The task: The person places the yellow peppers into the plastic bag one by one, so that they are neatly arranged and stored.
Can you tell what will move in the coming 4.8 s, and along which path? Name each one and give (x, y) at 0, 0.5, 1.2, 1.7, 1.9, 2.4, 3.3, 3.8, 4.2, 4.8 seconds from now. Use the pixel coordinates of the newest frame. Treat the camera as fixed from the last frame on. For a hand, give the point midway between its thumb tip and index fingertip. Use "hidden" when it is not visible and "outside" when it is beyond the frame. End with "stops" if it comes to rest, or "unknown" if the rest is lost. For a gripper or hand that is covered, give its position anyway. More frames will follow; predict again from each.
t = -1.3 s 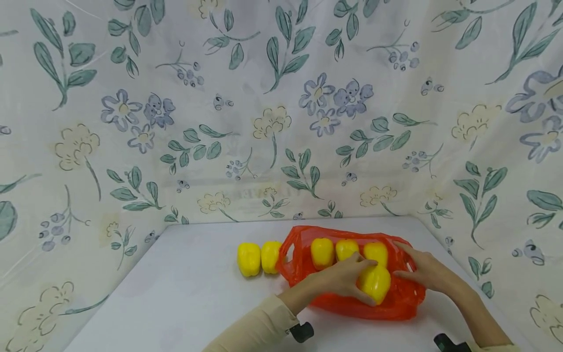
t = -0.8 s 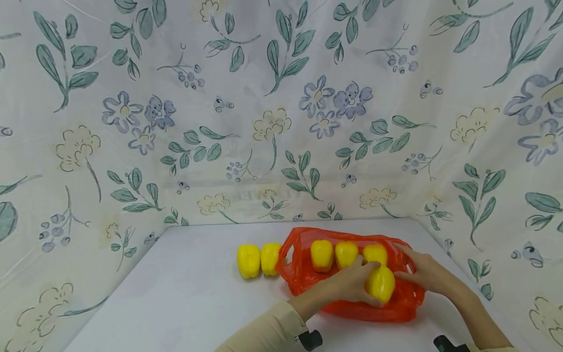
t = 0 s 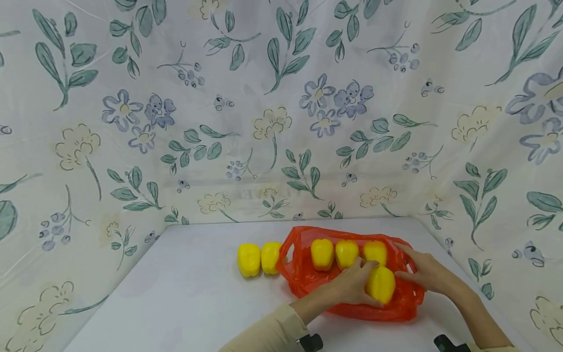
yellow bell pepper: (249, 260) (249, 260) (249, 260) (249, 260) (249, 259) (249, 260) (249, 237) (268, 232) (288, 235) (316, 249)
left hand: (376, 284) (338, 262) (247, 243) (242, 254) (244, 256) (244, 256) (244, 235) (264, 232) (284, 235) (311, 248)

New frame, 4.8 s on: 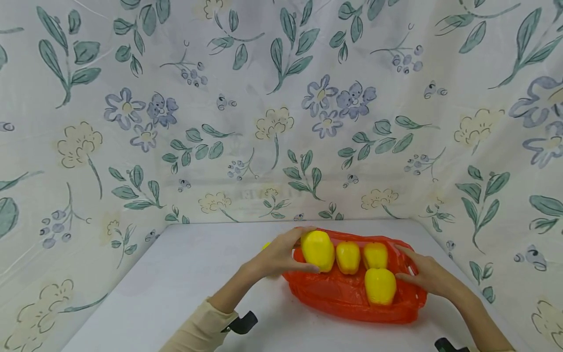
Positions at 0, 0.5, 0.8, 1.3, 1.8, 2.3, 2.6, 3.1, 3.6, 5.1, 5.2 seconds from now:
yellow bell pepper: (318, 250) (326, 266) (332, 272) (345, 279) (348, 282) stops
left hand: (312, 249) (322, 263) (327, 269) (340, 278) (343, 280) (347, 279) (346, 279) (321, 256) (272, 243) (268, 258) (268, 257)

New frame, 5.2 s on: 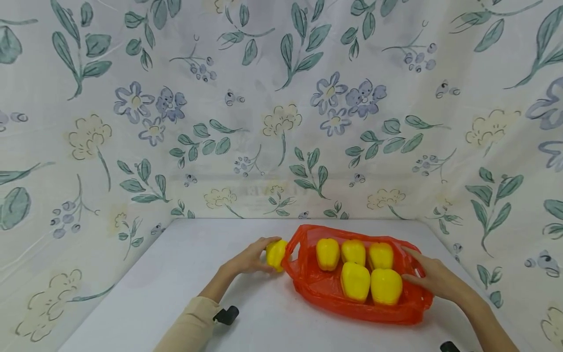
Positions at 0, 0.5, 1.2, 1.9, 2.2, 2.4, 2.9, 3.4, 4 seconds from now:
yellow bell pepper: (277, 255) (277, 255) (276, 219) (321, 258) (323, 266) (325, 273) (328, 274) (324, 276) (324, 277)
left hand: (274, 254) (273, 255) (272, 221) (314, 258) (319, 268) (321, 272) (324, 273) (320, 276) (319, 277)

